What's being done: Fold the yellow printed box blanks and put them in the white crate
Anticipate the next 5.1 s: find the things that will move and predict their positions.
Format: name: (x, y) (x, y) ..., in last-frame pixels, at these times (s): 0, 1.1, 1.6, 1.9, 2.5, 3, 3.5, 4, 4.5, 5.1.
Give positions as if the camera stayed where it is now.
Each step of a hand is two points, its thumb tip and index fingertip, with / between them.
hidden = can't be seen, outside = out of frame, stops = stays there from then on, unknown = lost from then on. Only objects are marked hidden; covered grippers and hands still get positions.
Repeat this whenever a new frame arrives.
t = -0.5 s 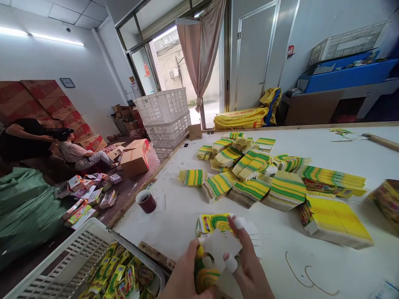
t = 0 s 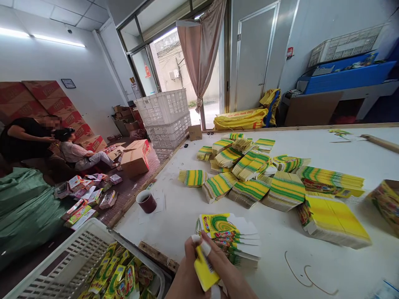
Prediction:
yellow printed box blank: (221, 224) (216, 226) (226, 238) (222, 239) (191, 246) (204, 250) (209, 251) (211, 265) (214, 271) (208, 268)
left hand: (214, 285)/(201, 242) (156, 269)/(153, 248) (222, 264)/(224, 226) (226, 266)/(223, 230) (174, 238)/(193, 222) (195, 242)/(198, 233) (218, 277)/(209, 239) (225, 288)/(215, 247) (219, 295)/(213, 254) (214, 289)/(208, 244)

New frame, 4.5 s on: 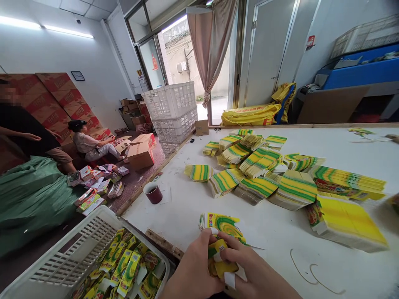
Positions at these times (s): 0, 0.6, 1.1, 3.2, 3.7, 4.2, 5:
yellow printed box blank: (226, 226) (226, 226) (223, 227) hidden (219, 263) (208, 258) (211, 259)
left hand: (223, 282)/(218, 245) (218, 276)/(214, 235) (155, 254)/(150, 239) (188, 249)/(195, 215) (238, 291)/(223, 241) (229, 287)/(213, 239) (225, 286)/(221, 245)
right hand: (240, 276)/(218, 265) (223, 270)/(209, 249) (249, 244)/(237, 235) unknown

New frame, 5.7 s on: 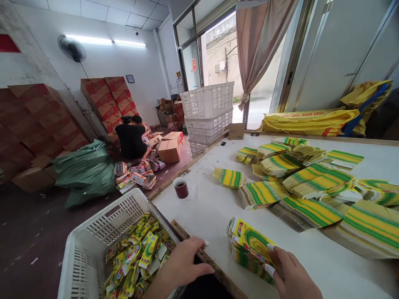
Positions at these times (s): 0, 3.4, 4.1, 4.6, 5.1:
yellow printed box blank: (254, 242) (259, 273) hidden hidden hidden
yellow printed box blank: hidden (253, 234) (254, 237) (235, 251) (237, 244)
left hand: (210, 271)/(207, 249) outside/(250, 253) (172, 264)/(172, 245) (228, 256)/(242, 238) (230, 257)/(249, 231)
right hand: (276, 265)/(268, 250) (256, 290)/(246, 263) (278, 266)/(268, 252) (253, 274)/(254, 261) (249, 265)/(252, 250)

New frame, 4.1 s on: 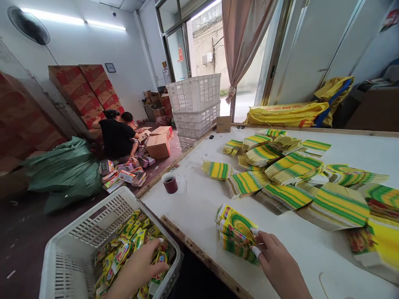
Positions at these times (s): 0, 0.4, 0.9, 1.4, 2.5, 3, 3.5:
yellow printed box blank: (239, 226) (221, 243) (222, 236) (239, 250) (253, 252) (230, 256) (231, 257)
left hand: (161, 262)/(161, 243) (213, 249)/(227, 229) (215, 250)/(234, 222) (239, 252)/(240, 238) (239, 266)/(237, 244) (231, 266)/(228, 236) (233, 280)/(228, 234)
right hand: (260, 249)/(251, 238) (238, 261)/(239, 249) (234, 254)/(236, 238) (253, 254)/(244, 243) unknown

